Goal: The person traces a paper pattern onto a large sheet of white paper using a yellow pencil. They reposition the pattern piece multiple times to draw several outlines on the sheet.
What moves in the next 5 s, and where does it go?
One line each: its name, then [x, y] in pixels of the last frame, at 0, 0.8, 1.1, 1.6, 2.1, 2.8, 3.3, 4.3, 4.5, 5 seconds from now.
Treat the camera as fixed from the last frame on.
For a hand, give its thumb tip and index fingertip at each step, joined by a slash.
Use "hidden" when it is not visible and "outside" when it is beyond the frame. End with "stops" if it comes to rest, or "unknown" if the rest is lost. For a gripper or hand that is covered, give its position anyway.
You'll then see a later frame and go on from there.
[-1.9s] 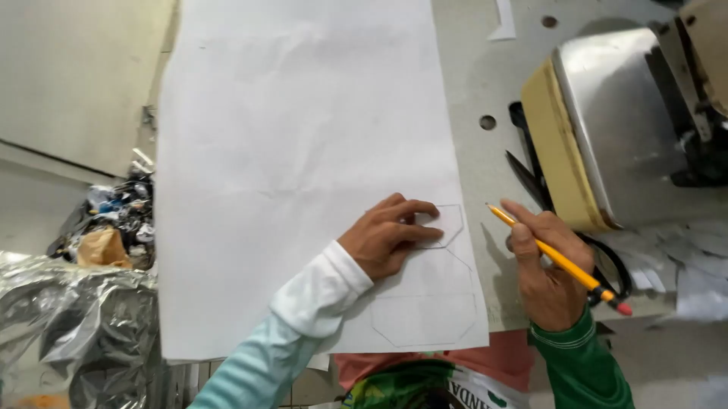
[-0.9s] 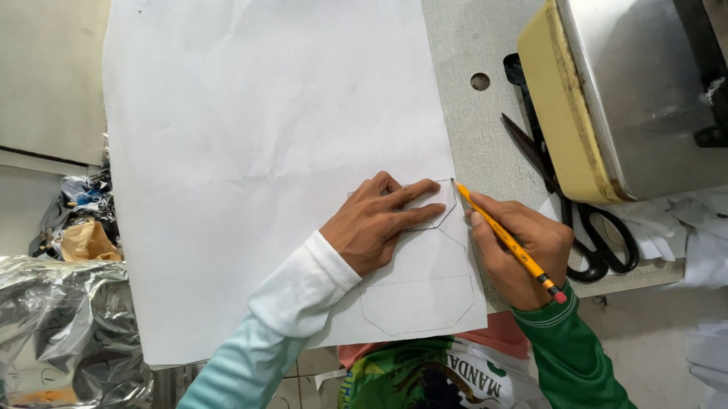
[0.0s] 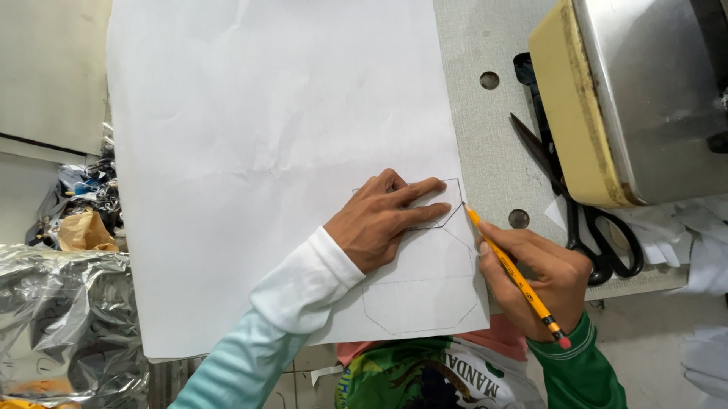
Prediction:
yellow pencil: [516, 276] [479, 212] [482, 215] [475, 213] [475, 213] [476, 209] [534, 218] [552, 186] [570, 202] [527, 200]
left hand: [398, 219]/[448, 207] [419, 222]/[449, 214] [409, 224]/[450, 217] [411, 219]/[447, 217] [412, 215]/[434, 218] [423, 226]/[442, 218] [425, 223]/[439, 212] stops
right hand: [486, 244]/[483, 221] [455, 202]/[455, 195] [457, 204]/[453, 196] [462, 204]/[452, 206] [455, 209]/[449, 199] [461, 200]/[447, 186] [495, 191]/[480, 155] [489, 184]/[492, 197] [509, 184]/[505, 203] [475, 196]/[473, 213]

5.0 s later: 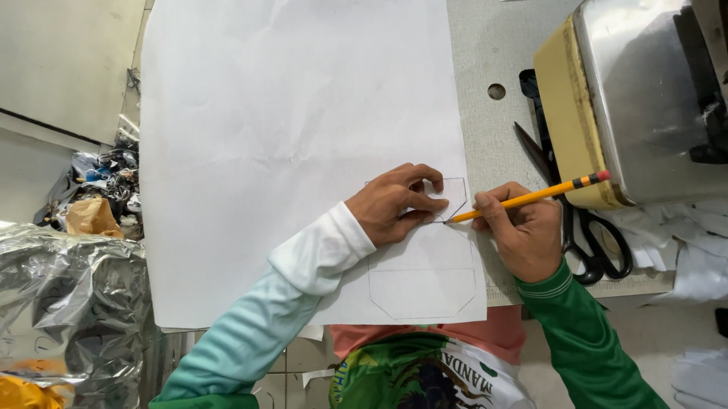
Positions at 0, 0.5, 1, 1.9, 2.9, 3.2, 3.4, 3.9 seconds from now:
yellow pencil: [526, 199] [499, 200] [478, 205] [463, 214] [435, 216] [426, 218] [420, 220] [420, 224]
left hand: [431, 215]/[448, 207] [433, 213]/[446, 207] [426, 210]/[438, 211] [383, 202]/[444, 161] [386, 201]/[416, 180] [389, 202]/[413, 181] [388, 200]/[412, 178] [396, 200]/[413, 176]
right hand: [478, 193]/[475, 210] [467, 182]/[455, 177] [445, 209]/[444, 198] [443, 214]/[414, 187] [452, 207]/[430, 211] [451, 208]/[429, 215] [454, 207]/[413, 206] [431, 201]/[407, 213]

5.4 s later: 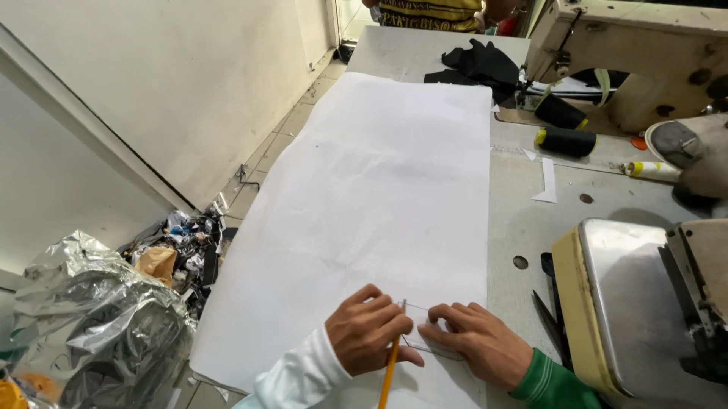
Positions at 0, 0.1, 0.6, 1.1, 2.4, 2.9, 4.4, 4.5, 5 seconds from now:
yellow pencil: [390, 366] [369, 374] [320, 378] [364, 353] [376, 348] [371, 352] [352, 361] [353, 357] [355, 349]
left hand: [426, 363]/[395, 332] [413, 365]/[388, 335] [360, 320]/[356, 323] [392, 321]/[389, 312] [403, 316]/[398, 310] [398, 318]/[394, 310] [392, 339]/[391, 332] [399, 347]/[397, 340] [402, 345]/[399, 338]

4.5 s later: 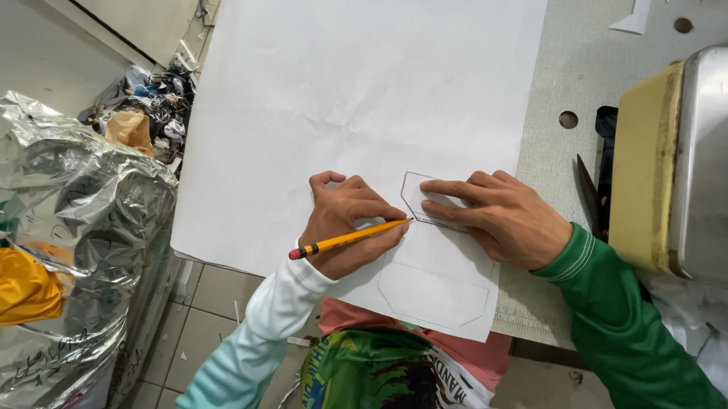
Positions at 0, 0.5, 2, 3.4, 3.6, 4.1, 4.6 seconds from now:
yellow pencil: [350, 237] [353, 228] [290, 235] [388, 93] [389, 95] [401, 111] [403, 127]
small white paper pattern piece: [448, 203] [448, 203] [448, 203] [469, 174] [467, 172] [472, 164] [463, 159]
left hand: [407, 227]/[404, 218] [410, 224]/[405, 215] [350, 188]/[363, 176] [420, 93]/[421, 42] [419, 96]/[422, 41] [433, 109]/[442, 58] [435, 115]/[446, 87]
right hand: [466, 215]/[422, 207] [466, 215]/[423, 208] [469, 216]/[420, 206] [459, 195]/[451, 147] [455, 190]/[463, 143] [480, 178]/[472, 132] [463, 184]/[477, 132]

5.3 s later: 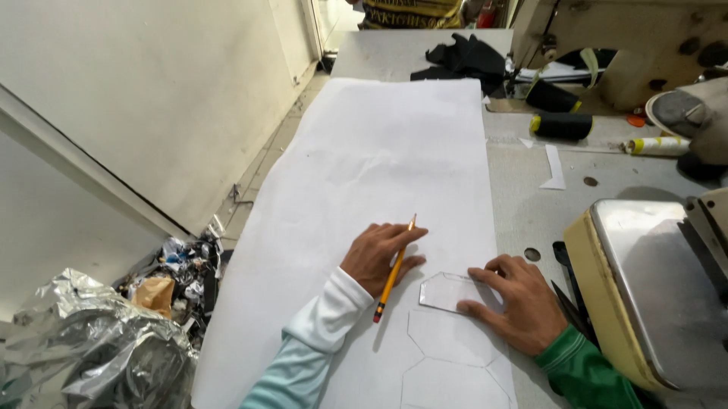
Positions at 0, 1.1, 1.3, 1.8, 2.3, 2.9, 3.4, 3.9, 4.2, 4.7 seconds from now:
yellow pencil: [396, 267] [401, 278] [401, 277] [400, 278] [373, 253] [383, 269] [404, 278] [408, 293] [391, 305] [377, 307]
small white paper pattern piece: [457, 294] [457, 294] [457, 294] [450, 292] [452, 291] [457, 293] [461, 280] [454, 287] [453, 295] [442, 301]
left hand: [423, 258]/[424, 233] [435, 279]/[432, 247] [435, 279]/[432, 247] [436, 273]/[430, 250] [401, 234]/[403, 220] [420, 265]/[410, 230] [436, 268]/[440, 237] [431, 283]/[446, 258] [425, 304]/[431, 274] [416, 307]/[420, 282]
right hand: [461, 307]/[470, 272] [462, 315]/[466, 274] [462, 315]/[461, 270] [458, 314]/[459, 271] [458, 314]/[461, 268] [462, 316]/[468, 273] [470, 302]/[476, 261] [463, 296]/[484, 267] [467, 304]/[480, 277] [485, 293]/[474, 286]

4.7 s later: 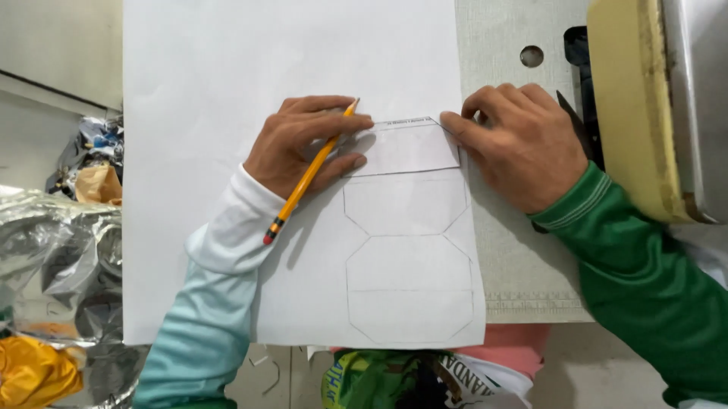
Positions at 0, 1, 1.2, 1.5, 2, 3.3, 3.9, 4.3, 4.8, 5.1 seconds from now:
yellow pencil: [312, 172] [316, 171] [315, 175] [312, 178] [310, 178] [306, 179] [308, 178] [315, 186] [341, 209] [345, 210]
left hand: [366, 161]/[366, 125] [362, 161]/[369, 131] [363, 160]/[370, 130] [361, 158]/[370, 134] [357, 152]/[364, 134] [354, 155]/[358, 134] [353, 156]/[360, 133] [360, 152]/[374, 142] [374, 172]/[401, 166] [373, 172]/[401, 172]
right hand: [462, 123]/[447, 116] [460, 142]/[430, 127] [455, 148]/[431, 126] [454, 145]/[432, 126] [456, 156]/[429, 124] [461, 156]/[429, 126] [467, 154]/[430, 126] [457, 161]/[429, 123] [460, 158]/[429, 123] [470, 152]/[422, 155]

